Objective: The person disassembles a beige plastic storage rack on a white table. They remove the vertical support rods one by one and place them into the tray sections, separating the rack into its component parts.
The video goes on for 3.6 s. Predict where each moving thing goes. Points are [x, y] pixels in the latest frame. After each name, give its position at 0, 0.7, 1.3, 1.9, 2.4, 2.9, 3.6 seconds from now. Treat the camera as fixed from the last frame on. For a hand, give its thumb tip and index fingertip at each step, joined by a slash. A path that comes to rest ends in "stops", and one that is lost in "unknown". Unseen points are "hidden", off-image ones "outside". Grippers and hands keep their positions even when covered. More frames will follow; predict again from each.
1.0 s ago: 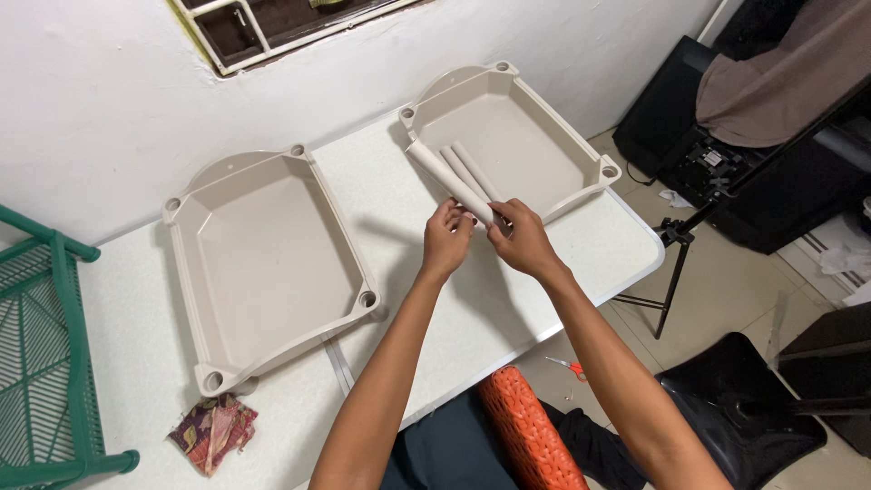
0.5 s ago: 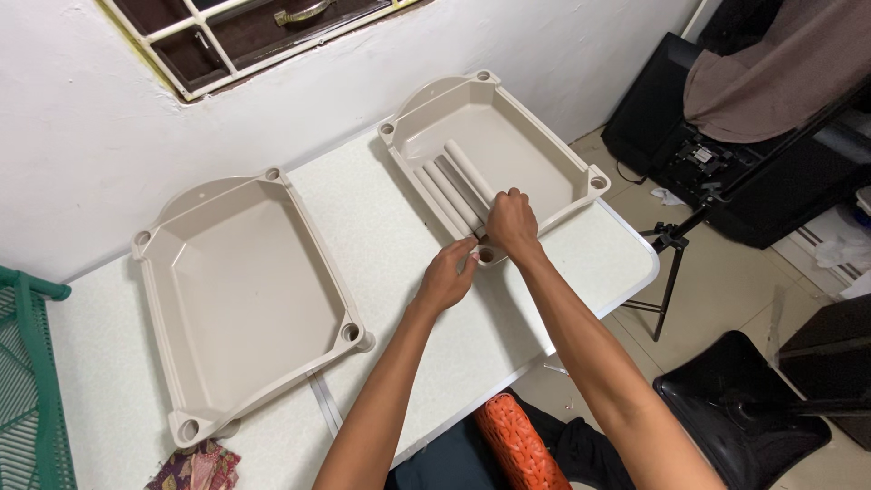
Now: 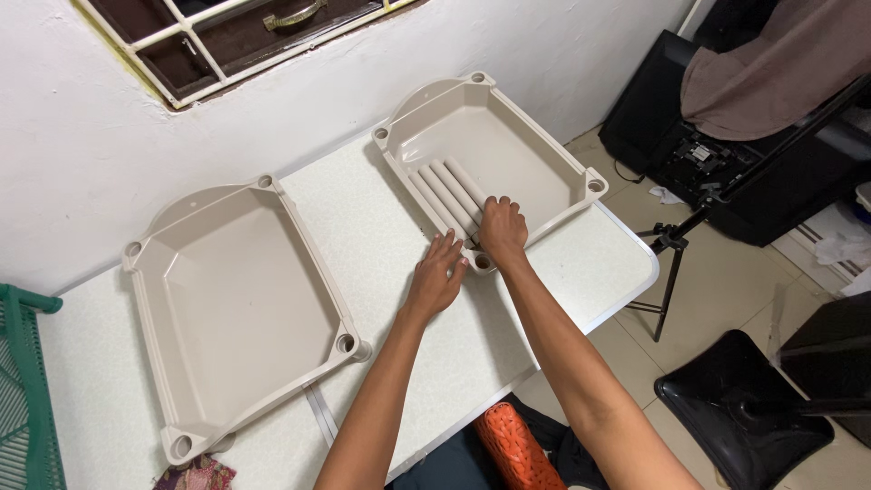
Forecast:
beige plastic tray with short legs: [238, 316] [238, 316] [223, 318] [186, 304] [151, 288] [203, 300] [261, 303]
left hand: [465, 259]/[462, 239] [415, 283]/[416, 261] [245, 407]/[237, 395] [216, 399]/[218, 399] [116, 399]/[161, 382] [131, 415]/[161, 397] [193, 400]/[207, 387]
right hand: [494, 222]/[494, 214] [460, 215]/[457, 206] [345, 301]/[352, 290] [330, 285]/[312, 284] [278, 355]/[277, 351] [277, 366]/[269, 349] [263, 369]/[269, 330]

